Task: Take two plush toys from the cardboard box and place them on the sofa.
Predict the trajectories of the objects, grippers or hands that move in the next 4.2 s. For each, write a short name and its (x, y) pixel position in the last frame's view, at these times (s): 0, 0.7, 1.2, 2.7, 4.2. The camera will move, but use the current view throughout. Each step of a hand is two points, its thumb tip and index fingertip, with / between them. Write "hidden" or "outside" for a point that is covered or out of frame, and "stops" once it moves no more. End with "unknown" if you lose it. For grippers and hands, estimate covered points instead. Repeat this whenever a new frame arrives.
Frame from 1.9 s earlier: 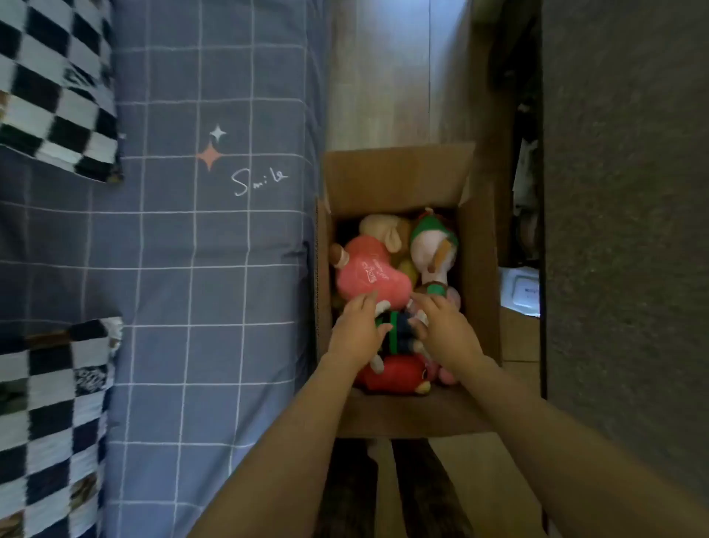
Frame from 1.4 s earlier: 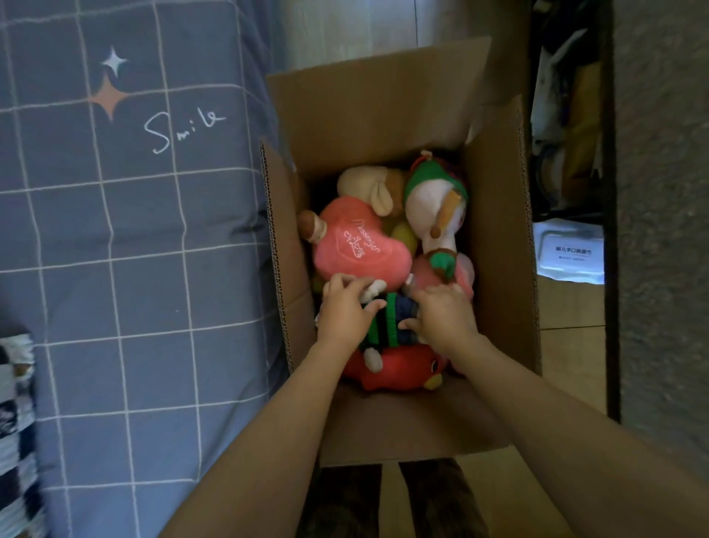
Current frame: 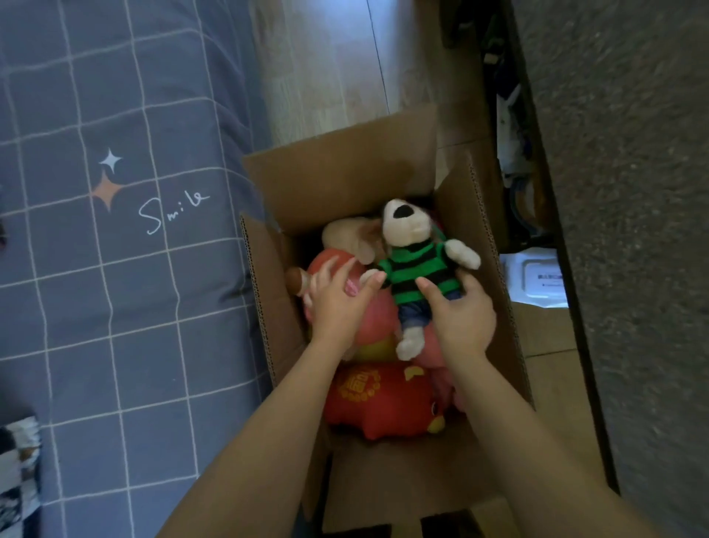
dog plush in green striped sweater: (420, 272) (428, 251) (445, 247) hidden hidden
sheep plush with pink heart body: (357, 291) (354, 294) (365, 320) hidden hidden
left hand: (375, 268)/(355, 257) (366, 272)/(336, 262) (374, 284)/(342, 283) unknown
right hand: (422, 274)/(448, 270) (429, 255)/(456, 250) (448, 259)/(483, 246) unknown

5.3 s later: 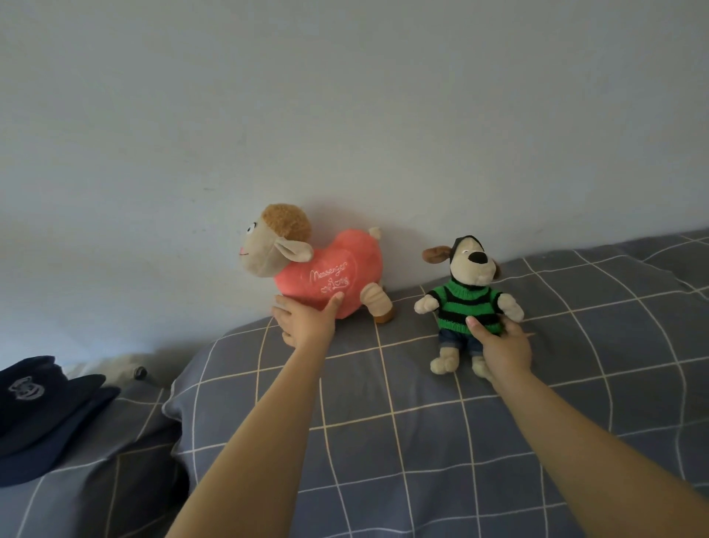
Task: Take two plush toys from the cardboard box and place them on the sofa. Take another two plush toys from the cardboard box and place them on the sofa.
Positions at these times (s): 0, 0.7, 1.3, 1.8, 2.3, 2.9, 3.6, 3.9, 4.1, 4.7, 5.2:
dog plush in green striped sweater: (466, 306) (554, 268) (528, 235) (524, 237) (528, 236) stops
sheep plush with pink heart body: (321, 271) (342, 268) stops
left hand: (340, 291)/(275, 297) (500, 343)/(475, 297) (494, 339)/(469, 291) (504, 314)/(478, 284) (501, 315)/(476, 287) (615, 423)/(589, 390) unknown
right hand: (467, 315)/(482, 312) (557, 277)/(562, 272) (529, 248)/(532, 241) (527, 251)/(529, 244) (530, 254)/(534, 252) outside unknown

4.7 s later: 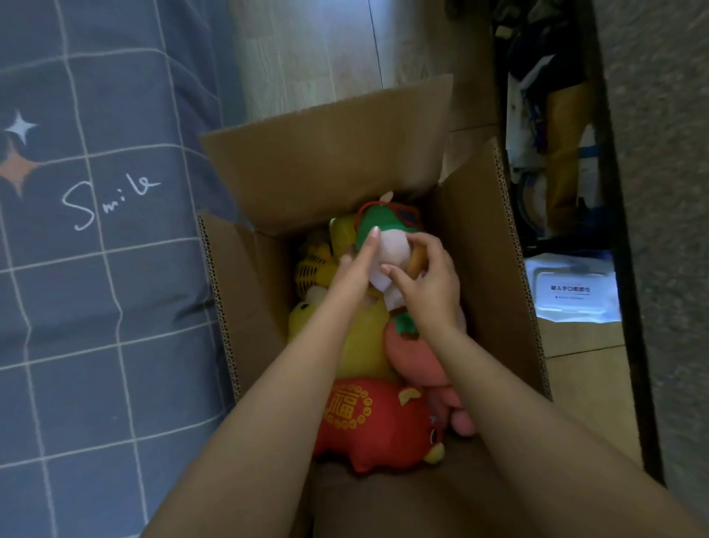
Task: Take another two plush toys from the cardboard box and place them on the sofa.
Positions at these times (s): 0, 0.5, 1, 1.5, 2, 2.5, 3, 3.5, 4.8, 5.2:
plush with green hat and red goggles: (390, 246) (340, 275) (333, 292) (269, 266) hidden hidden hidden hidden hidden hidden
red pig plush with gold emblem: (374, 423) (374, 423) (365, 425) (405, 446) hidden hidden hidden hidden hidden hidden
left hand: (376, 230)/(363, 251) (355, 264)/(309, 249) (349, 286)/(302, 262) (286, 267)/(218, 226) unknown
right hand: (385, 265)/(405, 234) (380, 384)/(388, 363) (363, 445)/(375, 391) (396, 478)/(402, 357) unknown

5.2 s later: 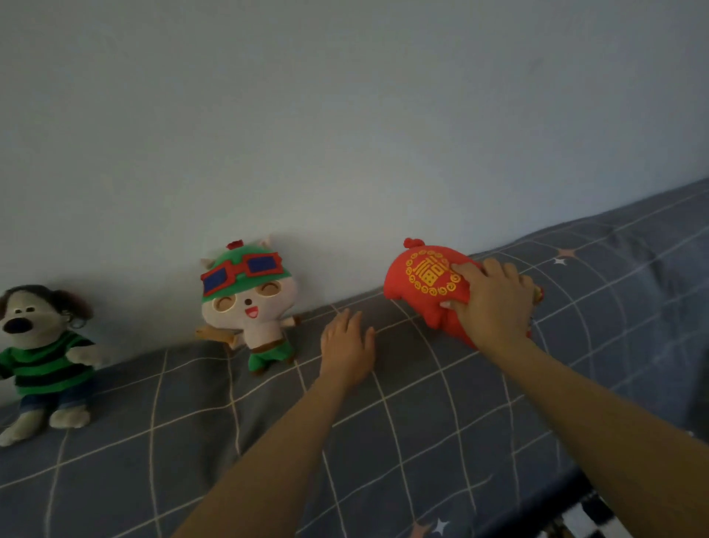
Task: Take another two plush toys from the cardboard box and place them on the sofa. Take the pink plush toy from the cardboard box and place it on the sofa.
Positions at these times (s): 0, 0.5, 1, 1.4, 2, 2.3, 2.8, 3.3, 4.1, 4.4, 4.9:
red pig plush with gold emblem: (449, 286) (425, 252) (421, 253) (423, 253) (435, 273) (435, 273) hidden hidden hidden hidden hidden
left hand: (369, 326)/(356, 306) (406, 328)/(389, 309) (405, 327)/(389, 312) (404, 327)/(389, 311) (425, 372)/(409, 353) outside unknown
right hand: (442, 301)/(456, 263) (434, 266)/(428, 229) (425, 273)/(433, 228) (421, 274)/(441, 225) outside outside unknown

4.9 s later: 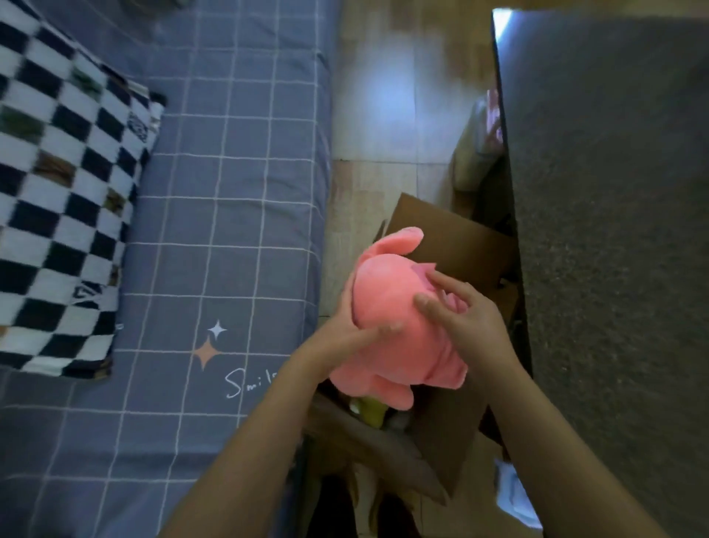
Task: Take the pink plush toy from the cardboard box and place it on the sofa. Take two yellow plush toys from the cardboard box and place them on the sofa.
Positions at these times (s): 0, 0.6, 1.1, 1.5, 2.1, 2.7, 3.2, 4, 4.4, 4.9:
pink plush with big ears and purple nose: (395, 322) outside outside outside outside (0, 436) (20, 422) outside stops
yellow teddy bear plush: (371, 410) (371, 410) (371, 410) (371, 410) (371, 410) (371, 410) (371, 410) (371, 410) (371, 410) (378, 344)
left hand: (405, 322)/(365, 261) outside outside outside outside outside outside outside (298, 346)/(300, 336) (382, 330)/(368, 324)
right hand: (415, 294)/(424, 265) outside outside outside outside outside outside (59, 396)/(78, 383) (326, 354)/(328, 344) (397, 342)/(403, 346)

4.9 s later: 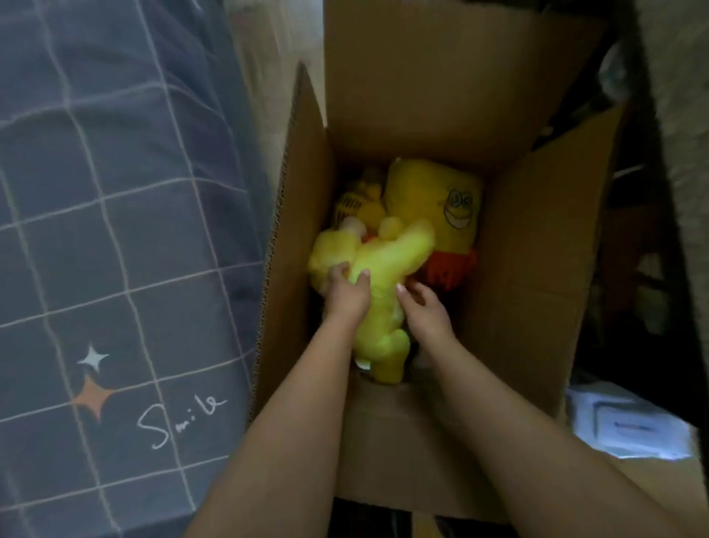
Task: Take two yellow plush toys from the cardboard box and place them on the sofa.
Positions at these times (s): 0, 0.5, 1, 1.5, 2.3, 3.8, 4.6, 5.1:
yellow teddy bear plush: (373, 283) (376, 293) (444, 313) (427, 313) (122, 174) (155, 195) hidden hidden
yellow SpongeBob plush: (434, 216) (434, 216) (434, 216) (434, 216) (434, 216) (406, 248) hidden hidden
left hand: (370, 269)/(349, 264) (355, 272)/(346, 285) (466, 273)/(375, 258) (480, 315)/(347, 217) (131, 150)/outside (147, 182)/outside unknown
right hand: (396, 282)/(409, 279) (381, 270)/(402, 273) (485, 278)/(477, 274) (503, 263)/(478, 288) (378, 243)/(426, 221) (392, 262)/(413, 215) unknown

